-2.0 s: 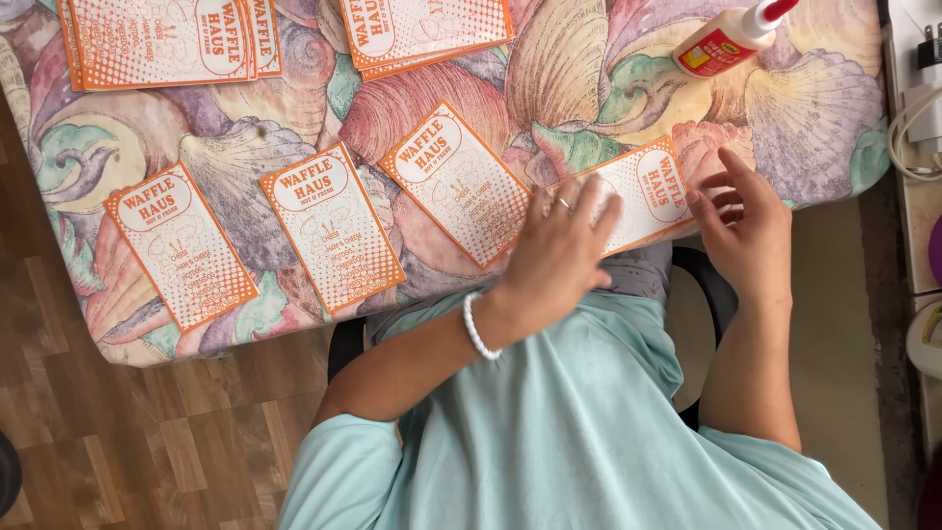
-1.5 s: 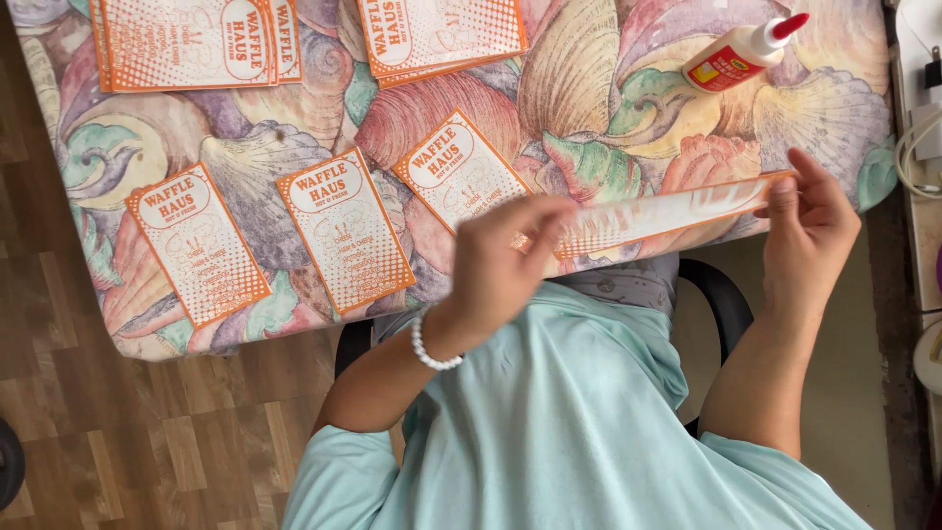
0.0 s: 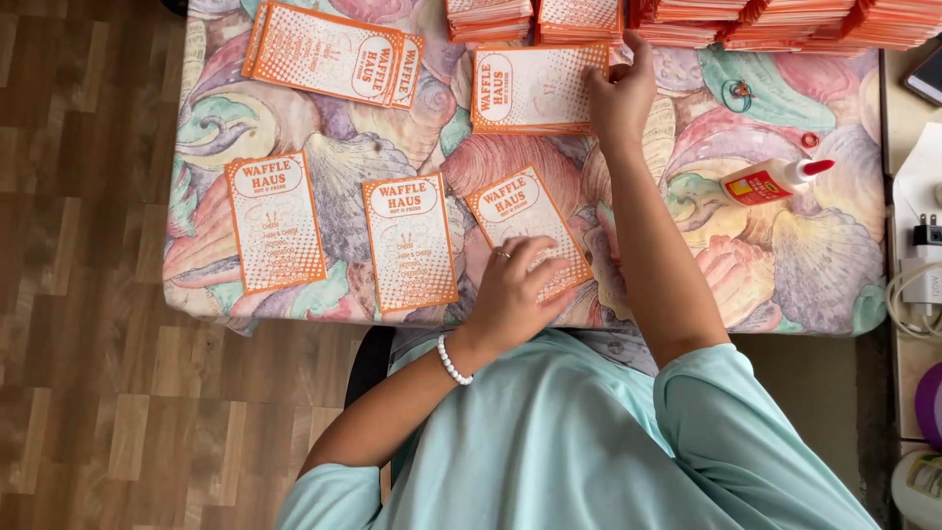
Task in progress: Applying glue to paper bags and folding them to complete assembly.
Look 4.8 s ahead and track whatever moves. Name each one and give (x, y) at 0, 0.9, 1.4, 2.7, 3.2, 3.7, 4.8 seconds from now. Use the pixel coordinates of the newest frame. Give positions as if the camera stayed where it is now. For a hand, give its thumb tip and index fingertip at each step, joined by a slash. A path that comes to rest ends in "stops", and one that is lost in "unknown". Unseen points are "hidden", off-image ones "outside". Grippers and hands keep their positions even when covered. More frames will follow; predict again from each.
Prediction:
orange and white Waffle Haus paper bag: (528, 231) (536, 246) (537, 245) (541, 238) (574, 252) (573, 250) (571, 276)
left hand: (568, 289)/(564, 264) (569, 325)/(569, 291) (571, 314)/(569, 287) (558, 300)/(556, 295) (548, 311)/(550, 302) (524, 285)/(528, 282) (506, 287)/(506, 286)
right hand: (593, 71)/(623, 35) outside outside outside outside outside/(941, 91) (936, 122)/(928, 93)

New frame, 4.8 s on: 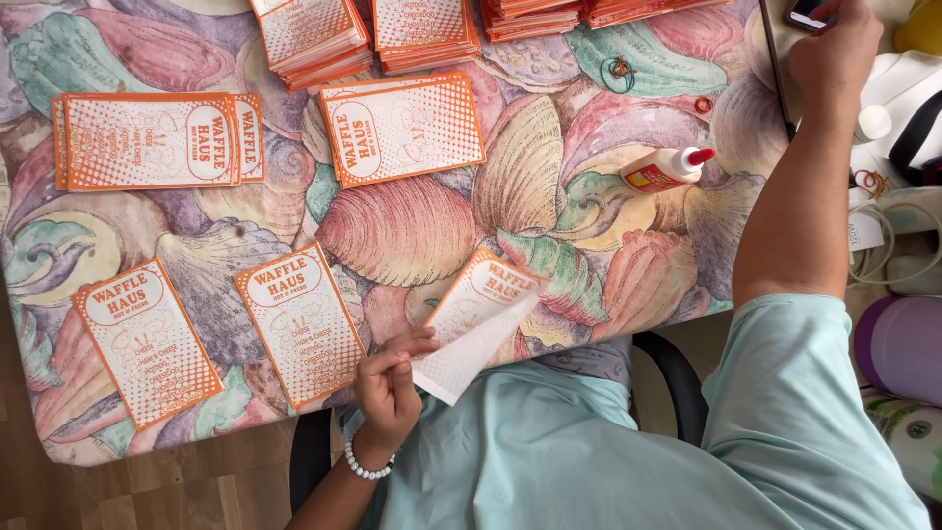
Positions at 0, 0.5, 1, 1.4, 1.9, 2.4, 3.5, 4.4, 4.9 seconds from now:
orange and white Waffle Haus paper bag: (474, 322) (454, 343) (457, 283) (465, 278) (495, 261) (525, 232) (533, 228) (531, 233) (528, 236)
white glue bottle with red nozzle: (658, 169) (658, 169) (658, 169) (658, 169) (658, 169) (658, 169) (658, 169) (658, 169) (687, 181)
left hand: (401, 362)/(402, 359) (370, 340)/(372, 335) (358, 284)/(364, 283) (382, 278)/(393, 278) (442, 305)/(446, 312) (463, 341)/(439, 318) (490, 328)/(484, 318) (466, 342)/(479, 325) (460, 337)/(475, 324)
right hand: (829, 46)/(815, 15) (844, 47)/(839, 0) unknown

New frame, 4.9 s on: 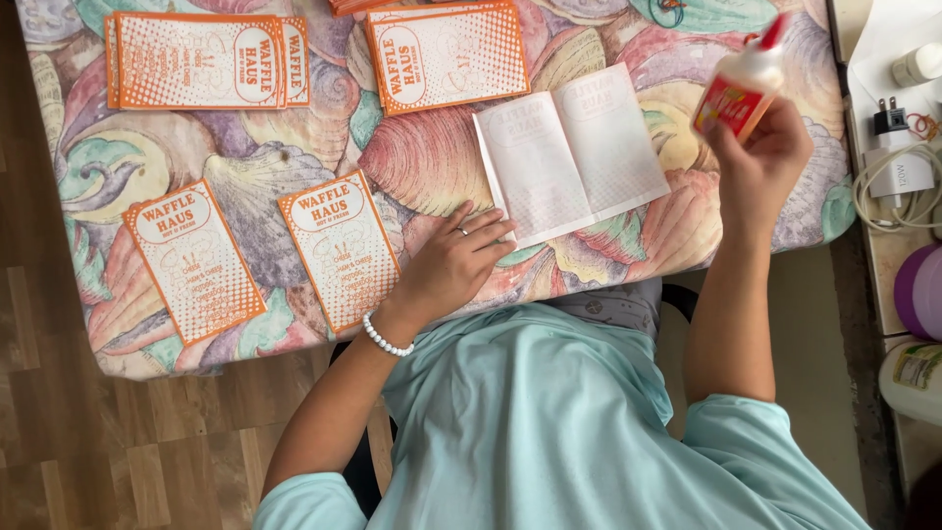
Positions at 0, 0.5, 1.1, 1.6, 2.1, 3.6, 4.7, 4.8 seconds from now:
white glue bottle with red nozzle: (739, 93) (700, 185) (602, 232) (579, 220) (566, 227) (557, 233) (563, 232) (566, 231)
right hand: (708, 118)/(732, 112) (727, 200)/(798, 167) (605, 230)/(625, 194) (557, 222)/(596, 195) (548, 226)/(580, 198) (542, 229)/(578, 201) (550, 226)/(587, 199) (553, 226)/(590, 200)

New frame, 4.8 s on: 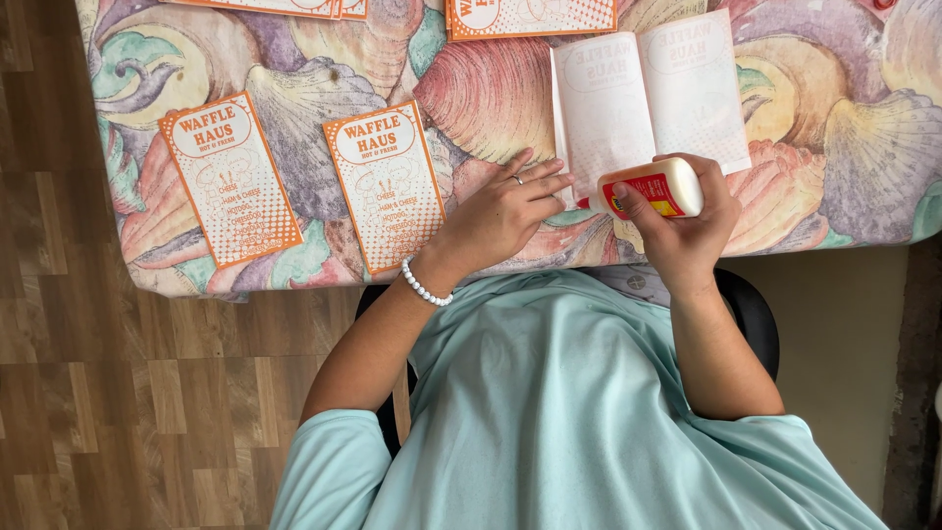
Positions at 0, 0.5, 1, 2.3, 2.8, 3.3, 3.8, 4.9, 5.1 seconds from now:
white glue bottle with red nozzle: (646, 191) (669, 187) (700, 182) (769, 178) (803, 170) (837, 163) (858, 162) (886, 179) (884, 179)
left hand: (550, 212)/(561, 210) (549, 212)/(562, 212) (544, 212)/(558, 211) (544, 212)/(561, 210) (545, 211)/(560, 211) (545, 212)/(560, 211) (546, 213)/(560, 212) (578, 195)/(574, 157) (585, 196)/(578, 153)
right hand: (620, 187)/(668, 162) (642, 181)/(691, 159) (676, 172)/(723, 162) (749, 155)/(795, 162) (786, 143)/(831, 158) (824, 135)/(864, 162) (849, 134)/(883, 153) (914, 163)/(891, 168) (911, 162)/(889, 167)

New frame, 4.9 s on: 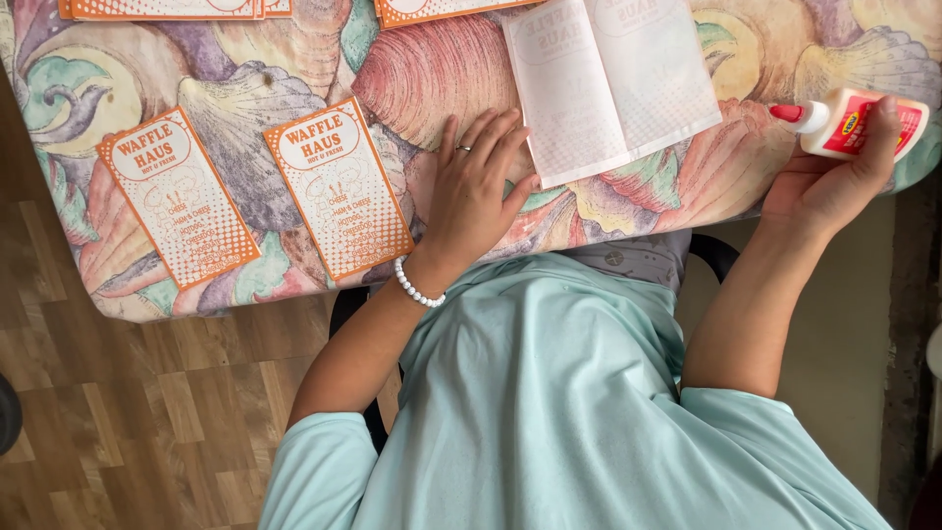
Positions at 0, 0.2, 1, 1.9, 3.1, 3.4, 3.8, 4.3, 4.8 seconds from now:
white glue bottle with red nozzle: (861, 124) (860, 123) (840, 67) (758, 35) (591, 138) (589, 128) (583, 106) (579, 84) (572, 60)
left hand: (537, 174)/(527, 133) (544, 174)/(531, 129) (551, 183)/(536, 82) (551, 184)/(528, 85) (549, 187)/(483, 87) (544, 186)/(487, 86) (547, 192)/(521, 94) (550, 191)/(515, 85) (550, 193)/(502, 84)
right hand: (889, 103)/(866, 110) (885, 103)/(865, 110) (851, 36)/(846, 45) (723, 31)/outside (553, 157)/(589, 111) (550, 145)/(584, 101) (544, 125)/(578, 79) (538, 100)/(579, 62) (533, 78)/(572, 37)

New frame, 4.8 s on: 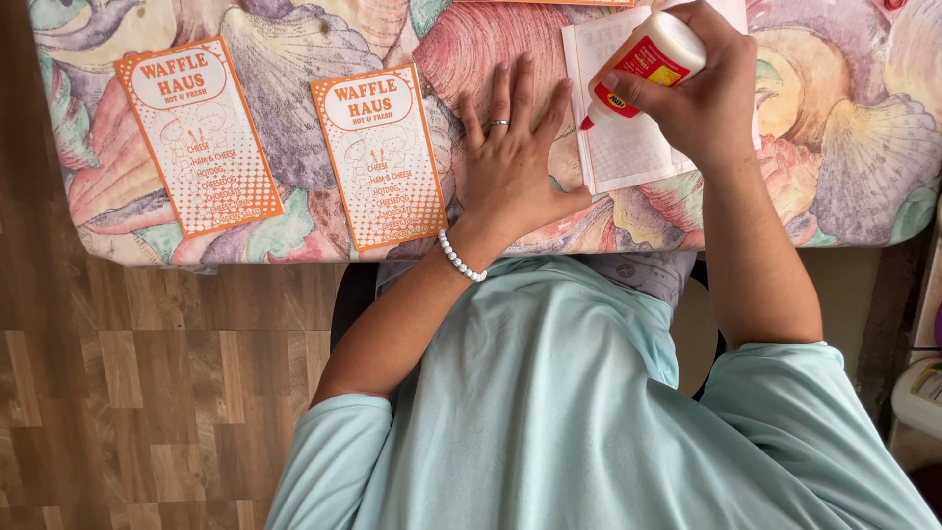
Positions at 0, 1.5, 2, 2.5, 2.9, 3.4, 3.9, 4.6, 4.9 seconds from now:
orange and white Waffle Haus paper bag: (658, 94) (656, 100) (653, 103) (655, 94) (711, 95) (677, 90) (675, 89) (659, 93) (659, 93)
white glue bottle with red nozzle: (645, 68) hidden hidden outside outside (922, 98) (910, 104) (901, 104) (901, 104)
left hand: (587, 196)/(565, 79) (588, 200)/(567, 83) (588, 206)/(565, 87) (578, 195)/(555, 84) (638, 140)/(646, 33) (668, 27)/outside (678, 90)/(809, 55) (653, 116)/(777, 36) (653, 107)/(745, 54)

